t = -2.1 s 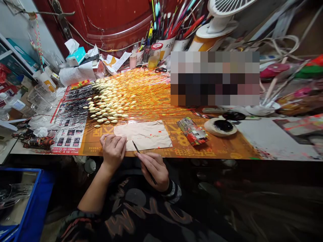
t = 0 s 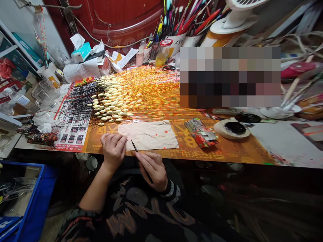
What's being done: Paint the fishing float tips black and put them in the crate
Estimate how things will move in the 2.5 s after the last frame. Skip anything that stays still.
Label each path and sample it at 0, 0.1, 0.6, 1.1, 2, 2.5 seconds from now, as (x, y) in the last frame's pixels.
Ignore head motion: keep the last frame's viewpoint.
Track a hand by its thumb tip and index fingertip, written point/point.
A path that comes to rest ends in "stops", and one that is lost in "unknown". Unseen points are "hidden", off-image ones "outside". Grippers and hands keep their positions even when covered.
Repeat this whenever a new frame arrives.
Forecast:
thin black paintbrush: (142, 161) (141, 161) (138, 160) (139, 160) (135, 160) (136, 161)
right hand: (141, 163)/(137, 154) (141, 164)/(137, 155) (138, 162)/(134, 154) (138, 162)/(134, 155) (134, 161)/(130, 154) (135, 162)/(131, 155)

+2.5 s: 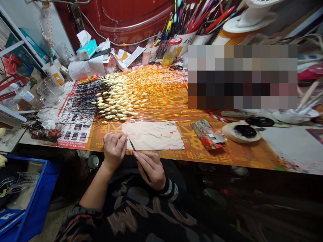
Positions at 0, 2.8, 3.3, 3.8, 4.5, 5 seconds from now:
thin black paintbrush: (140, 160) (162, 167) (181, 152) (197, 142) (192, 143) (188, 141)
right hand: (139, 161)/(135, 154) (155, 167)/(152, 160) (175, 153)/(176, 144) (190, 143)/(192, 132) (186, 144)/(194, 131) (182, 140)/(188, 129)

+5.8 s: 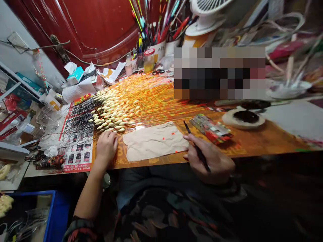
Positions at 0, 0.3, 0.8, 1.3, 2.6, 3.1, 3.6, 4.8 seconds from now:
thin black paintbrush: (197, 147) (195, 143) (196, 145) (208, 156) hidden hidden hidden outside
cream fishing float with striped tip: hidden hidden hidden (127, 136) (129, 154) (128, 153) (123, 154) (123, 148)
left hand: (116, 137)/(117, 136) (118, 131)/(116, 130) (115, 127)/(114, 128) (122, 140)/(123, 139) (91, 163)/(96, 157) (91, 162)/(96, 157) (90, 163)/(94, 155) (160, 141)/(164, 136)
right hand: (190, 148)/(190, 136) (191, 145)/(189, 132) (190, 146)/(188, 134) (196, 155)/(203, 149) unknown

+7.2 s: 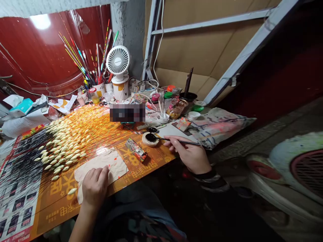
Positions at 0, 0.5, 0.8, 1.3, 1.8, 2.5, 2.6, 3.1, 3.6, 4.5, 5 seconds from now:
thin black paintbrush: (177, 141) (175, 143) (184, 155) (159, 176) (155, 176) (154, 176) (155, 177) (152, 180) (150, 179) (144, 184) (141, 183)
right hand: (171, 138)/(165, 137) (169, 141)/(164, 140) (178, 154)/(171, 151) (154, 174)/(150, 169) (149, 172)/(146, 167) (149, 172)/(145, 167) (149, 173)/(145, 168) (146, 175)/(142, 170) (145, 178)/(141, 172) (141, 183)/(137, 177) (139, 183)/(134, 176)

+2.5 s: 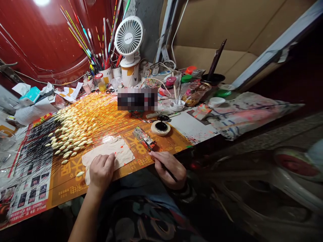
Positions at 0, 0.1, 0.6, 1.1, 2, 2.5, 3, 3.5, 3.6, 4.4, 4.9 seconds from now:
thin black paintbrush: (161, 163) (162, 165) (159, 167) (156, 166) (150, 171) (147, 170) (144, 174) (144, 173) (144, 173) (141, 175) (138, 177)
right hand: (156, 160)/(153, 154) (155, 160)/(153, 155) (152, 163)/(149, 157) (152, 165)/(148, 160) (147, 170)/(143, 164) (144, 170)/(140, 163) (142, 173)/(137, 167) (141, 172)/(137, 166) (142, 173)/(137, 167) (139, 175)/(134, 168) (136, 177)/(131, 170)

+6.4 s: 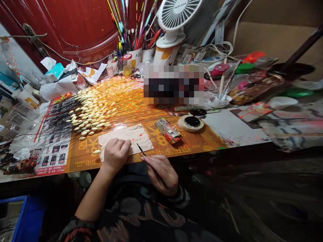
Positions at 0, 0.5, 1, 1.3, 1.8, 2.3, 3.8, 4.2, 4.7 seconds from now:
thin black paintbrush: (152, 166) (149, 165) (147, 164) (145, 168) (144, 166) (141, 167) (137, 168) (137, 171) (133, 169)
left hand: (130, 145)/(131, 142) (120, 147)/(122, 144) (121, 147)/(122, 145) (121, 147)/(122, 145) (121, 148)/(122, 144) (121, 148)/(122, 145) (117, 150)/(118, 146) stops
right hand: (149, 166)/(145, 158) (146, 166)/(143, 159) (145, 165)/(142, 157) (143, 168)/(139, 160) (142, 167)/(138, 158) (139, 168)/(135, 161) (136, 169)/(130, 161) (135, 171)/(129, 164) (133, 170)/(126, 163)

